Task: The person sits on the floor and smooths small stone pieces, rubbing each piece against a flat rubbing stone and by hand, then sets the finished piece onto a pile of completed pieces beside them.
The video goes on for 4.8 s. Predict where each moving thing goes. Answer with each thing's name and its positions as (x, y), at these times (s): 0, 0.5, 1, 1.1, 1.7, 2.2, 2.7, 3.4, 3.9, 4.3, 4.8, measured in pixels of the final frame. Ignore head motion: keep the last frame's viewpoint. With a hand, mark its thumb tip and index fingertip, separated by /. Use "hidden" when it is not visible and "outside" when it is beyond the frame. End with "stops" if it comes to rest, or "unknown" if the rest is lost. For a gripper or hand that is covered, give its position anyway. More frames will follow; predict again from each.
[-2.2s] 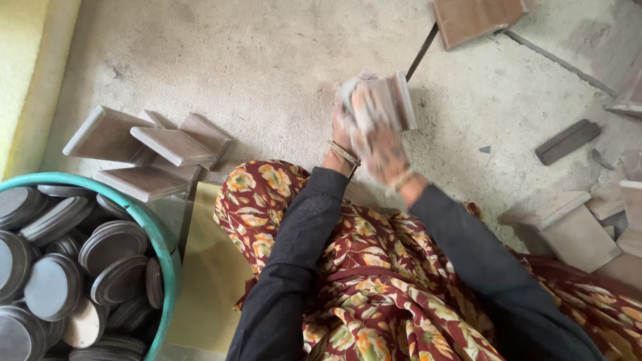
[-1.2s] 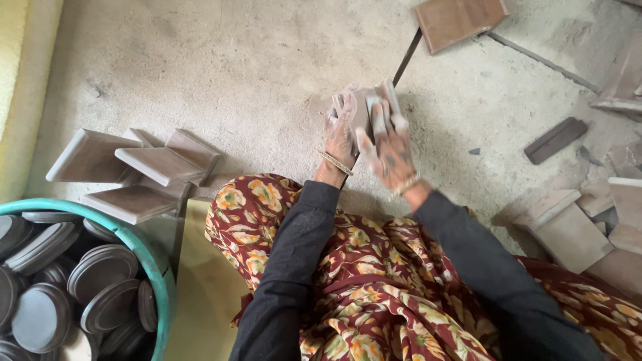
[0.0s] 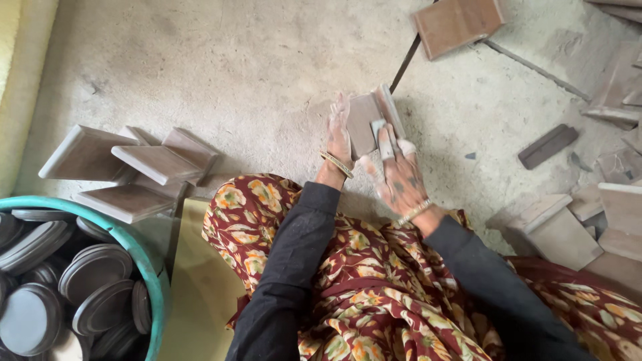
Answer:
L-shaped brown stone piece: (370, 120) (366, 124) (364, 125) (366, 114) (372, 104) (367, 111) (379, 106) (379, 102) (364, 122) (369, 129) (370, 134)
grey sanding pad: (381, 133) (372, 93) (372, 87) (376, 81) (360, 112) (369, 93) (366, 120) (356, 119) (404, 114) (407, 113) (384, 119)
left hand: (332, 108)/(343, 90) (353, 131)/(354, 97) (372, 134)/(361, 103) (383, 144)/(365, 89) (375, 144)/(374, 118) (368, 147)/(352, 118) (377, 153)/(376, 134) (373, 144)/(371, 123) (365, 115)/(353, 101) (372, 134)/(365, 117) (380, 152)/(379, 128)
right hand: (374, 167)/(380, 135) (382, 125)/(373, 95) (383, 114)/(377, 87) (388, 115)/(378, 77) (373, 125)/(364, 106) (377, 129)/(370, 112) (388, 139)/(376, 111) (384, 132)/(372, 112) (402, 130)/(403, 117) (410, 129)/(412, 106) (413, 143)/(393, 113)

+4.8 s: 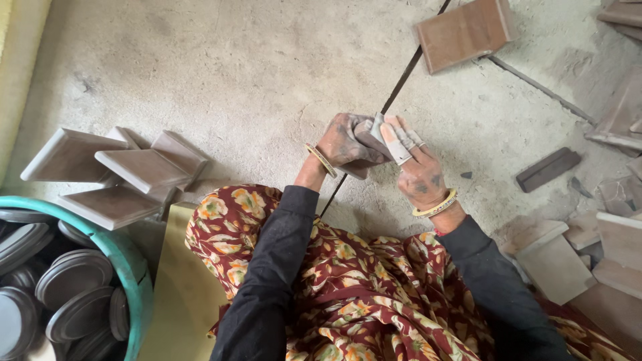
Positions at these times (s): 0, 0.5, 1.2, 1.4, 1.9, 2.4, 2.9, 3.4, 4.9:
grey sanding pad: (380, 130) (369, 128) (395, 127) (381, 120) (387, 124) (378, 119) (369, 111) (430, 126) (389, 121)
left hand: (376, 163)/(377, 137) (374, 152)/(370, 125) (377, 141)/(364, 101) (380, 147)/(383, 116) (377, 146)/(374, 114) (381, 152)/(372, 110) (384, 154)/(387, 114) (376, 147)/(374, 121) (378, 146)/(383, 132)
right hand: (409, 156)/(389, 125) (405, 149)/(379, 121) (424, 149)/(406, 120) (398, 144)/(386, 108) (398, 147)/(389, 117) (390, 144)/(382, 117) (381, 136)/(369, 124) (423, 148)/(426, 140) (377, 148)/(386, 114)

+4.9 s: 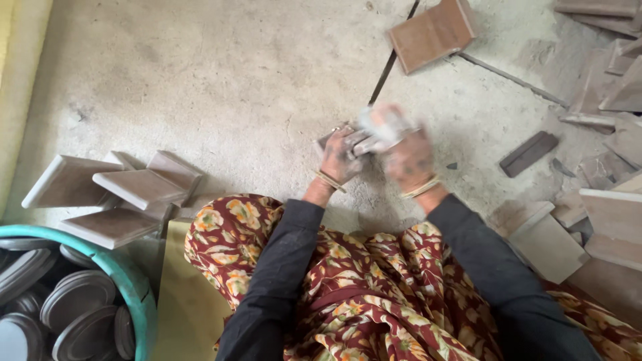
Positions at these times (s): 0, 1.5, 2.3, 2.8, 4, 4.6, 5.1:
L-shaped brown stone piece: (358, 143) (363, 126) (364, 126) (358, 151) (364, 136) (352, 136) (360, 136)
grey sanding pad: (373, 122) (379, 126) (386, 122) (367, 115) (363, 110) (347, 131) (343, 139)
left hand: (367, 148)/(370, 134) (376, 156)/(354, 94) (375, 153)/(345, 108) (363, 152)/(365, 122) (324, 110)/(359, 95) (336, 129)/(337, 105) (342, 115)/(336, 97)
right hand: (365, 149)/(370, 115) (379, 149)/(382, 128) (381, 143)/(400, 116) (355, 138)/(365, 103) (362, 127)/(374, 96) (344, 137)/(355, 124) (341, 147)/(352, 131)

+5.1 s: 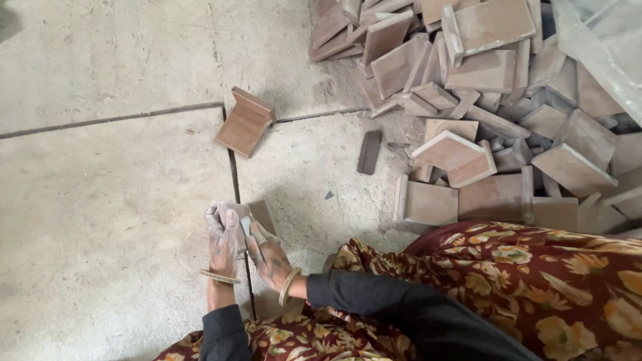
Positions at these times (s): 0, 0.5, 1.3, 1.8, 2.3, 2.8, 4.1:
L-shaped brown stone piece: (246, 223) (237, 224) (254, 212) (250, 212) (250, 212) (250, 212) (256, 208)
grey sanding pad: (248, 229) (246, 232) (304, 190) (311, 194) (309, 211) (291, 211) (280, 218)
left hand: (231, 212)/(220, 201) (231, 212)/(220, 199) (241, 195)/(226, 189) (326, 289)/(324, 264) (350, 301)/(335, 289) (254, 243)/(254, 243) (266, 201)/(240, 189)
right hand: (249, 236)/(251, 217) (248, 249)/(253, 223) (300, 187)/(297, 177) (303, 190)/(302, 178) (303, 211)/(302, 199) (290, 207)/(292, 190) (286, 241)/(261, 199)

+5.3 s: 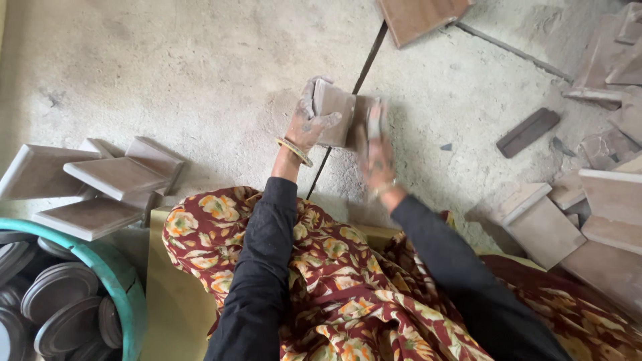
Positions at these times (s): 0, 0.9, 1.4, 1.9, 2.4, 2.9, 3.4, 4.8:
L-shaped brown stone piece: (341, 116) (360, 114) stops
grey sanding pad: (372, 125) (371, 144) (374, 152) (369, 143) (366, 130) (384, 139) (373, 141) (369, 141)
left hand: (343, 116)/(331, 81) (379, 107)/(353, 79) (375, 105)/(354, 79) (381, 107)/(350, 76) (372, 105)/(348, 78) (366, 98)/(347, 73) (374, 99)/(348, 72) (371, 96)/(346, 75)
right hand: (364, 129)/(375, 112) (356, 172)/(373, 146) (348, 181)/(379, 127) (356, 157)/(370, 120) (361, 159)/(383, 160) (388, 164)/(386, 139) (363, 151)/(375, 126) (356, 196)/(365, 138)

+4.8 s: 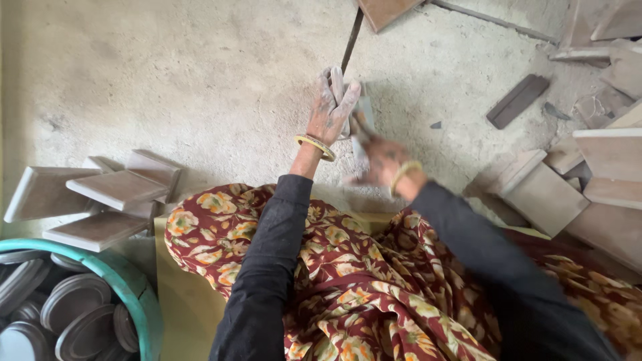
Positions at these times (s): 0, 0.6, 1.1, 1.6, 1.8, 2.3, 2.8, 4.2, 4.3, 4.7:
L-shaped brown stone piece: (347, 105) (348, 104) (346, 106) (329, 102) (323, 103) (322, 116) (326, 114) (337, 108) stops
grey sanding pad: (362, 130) (363, 134) (357, 92) (362, 125) (370, 131) (349, 99) (353, 104) (359, 85) (357, 64) (357, 74)
left hand: (357, 84)/(331, 68) (358, 86)/(332, 68) (358, 86)/(332, 64) (315, 86)/(303, 69) (306, 93)/(296, 79) (314, 99)/(282, 90) (310, 104)/(276, 93) (338, 101)/(317, 102) (335, 98)/(318, 100) (339, 100)/(317, 102)
right hand: (356, 186)/(358, 127) (355, 191)/(365, 138) (345, 163)/(353, 112) (375, 150)/(361, 136) (376, 146)/(370, 122) (344, 110)/(364, 85) (350, 121)/(367, 100) (356, 84)/(367, 77) (354, 74)/(363, 69) (355, 67)/(360, 57)

